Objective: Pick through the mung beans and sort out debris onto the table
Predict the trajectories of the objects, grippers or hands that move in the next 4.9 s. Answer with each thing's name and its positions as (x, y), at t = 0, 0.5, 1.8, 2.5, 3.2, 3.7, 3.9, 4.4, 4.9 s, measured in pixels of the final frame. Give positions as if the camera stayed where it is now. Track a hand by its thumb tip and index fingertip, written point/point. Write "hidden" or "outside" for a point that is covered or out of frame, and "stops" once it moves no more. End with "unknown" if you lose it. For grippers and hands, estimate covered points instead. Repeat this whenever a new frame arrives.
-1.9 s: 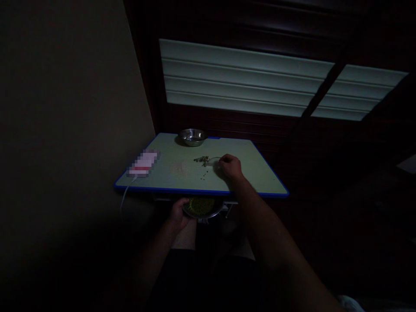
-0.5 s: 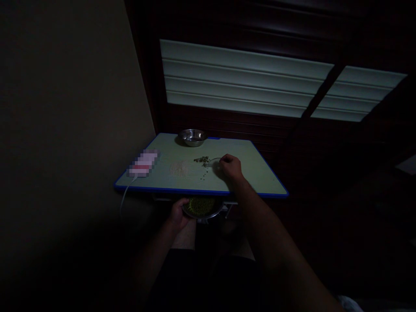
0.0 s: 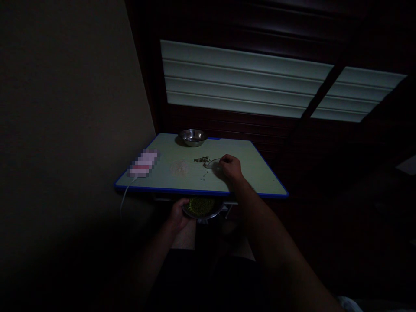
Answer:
clear plastic scraper: (216, 165) (215, 165) (207, 169) (204, 172) (201, 183) (200, 183) (200, 183) (201, 184) (214, 165)
right hand: (221, 163)/(219, 163) (221, 163)/(219, 164) (215, 168)/(214, 169) (213, 174)/(210, 167) (207, 186)/(205, 178) (209, 186)/(207, 179) (208, 186)/(208, 180) (209, 188)/(209, 182) (220, 165)/(220, 168)

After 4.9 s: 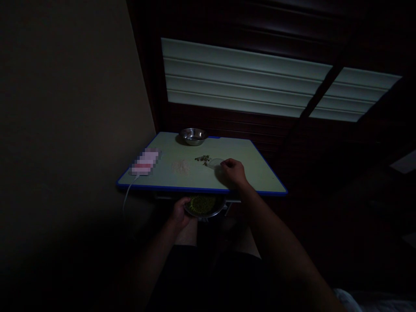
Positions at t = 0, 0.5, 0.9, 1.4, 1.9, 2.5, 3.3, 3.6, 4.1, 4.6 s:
clear plastic scraper: (215, 164) (213, 164) (210, 164) (197, 163) (209, 156) (213, 160) (211, 162) stops
right hand: (221, 164)/(221, 167) (220, 167)/(218, 168) (215, 167)/(213, 167) (197, 168)/(198, 168) (214, 158)/(213, 159) (219, 161)/(217, 161) (217, 162)/(215, 162) stops

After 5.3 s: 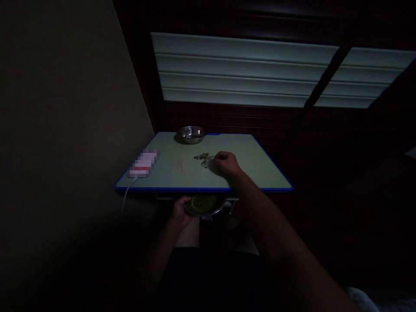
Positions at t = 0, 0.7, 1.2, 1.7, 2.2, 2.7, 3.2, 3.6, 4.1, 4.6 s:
clear plastic scraper: (209, 162) (212, 159) (212, 159) (212, 159) (213, 159) (210, 161) (206, 164) (203, 173) (200, 181) (211, 160)
right hand: (215, 160)/(214, 161) (217, 159)/(215, 159) (217, 159)/(215, 160) (217, 159)/(215, 160) (217, 159)/(215, 160) (215, 160)/(214, 161) (212, 164)/(213, 164) (210, 174)/(211, 174) (209, 180)/(210, 182) (216, 161)/(216, 163)

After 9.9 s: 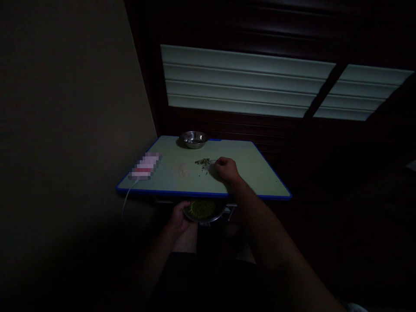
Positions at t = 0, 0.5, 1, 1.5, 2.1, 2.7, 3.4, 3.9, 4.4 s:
clear plastic scraper: (211, 165) (211, 164) (210, 164) (209, 164) (208, 166) (205, 169) (205, 169) (202, 173) (201, 181)
right hand: (216, 166)/(214, 167) (215, 165)/(214, 166) (215, 165)/(213, 166) (214, 165)/(213, 166) (214, 166)/(212, 166) (212, 167)/(211, 168) (212, 167)/(210, 166) (207, 173)/(208, 172) (207, 180)/(208, 180)

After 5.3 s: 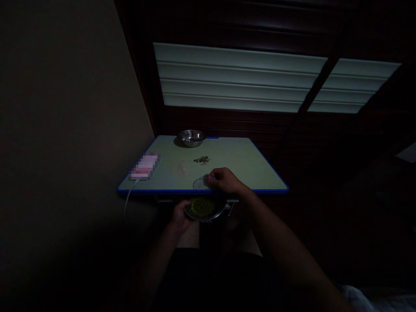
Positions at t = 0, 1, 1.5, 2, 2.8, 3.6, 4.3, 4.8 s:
clear plastic scraper: (202, 183) (215, 157) (213, 161) (209, 162) (214, 164) stops
right hand: (207, 181)/(210, 182) (220, 159)/(219, 157) (219, 160)/(217, 159) (215, 163)/(213, 162) (220, 162)/(218, 163) stops

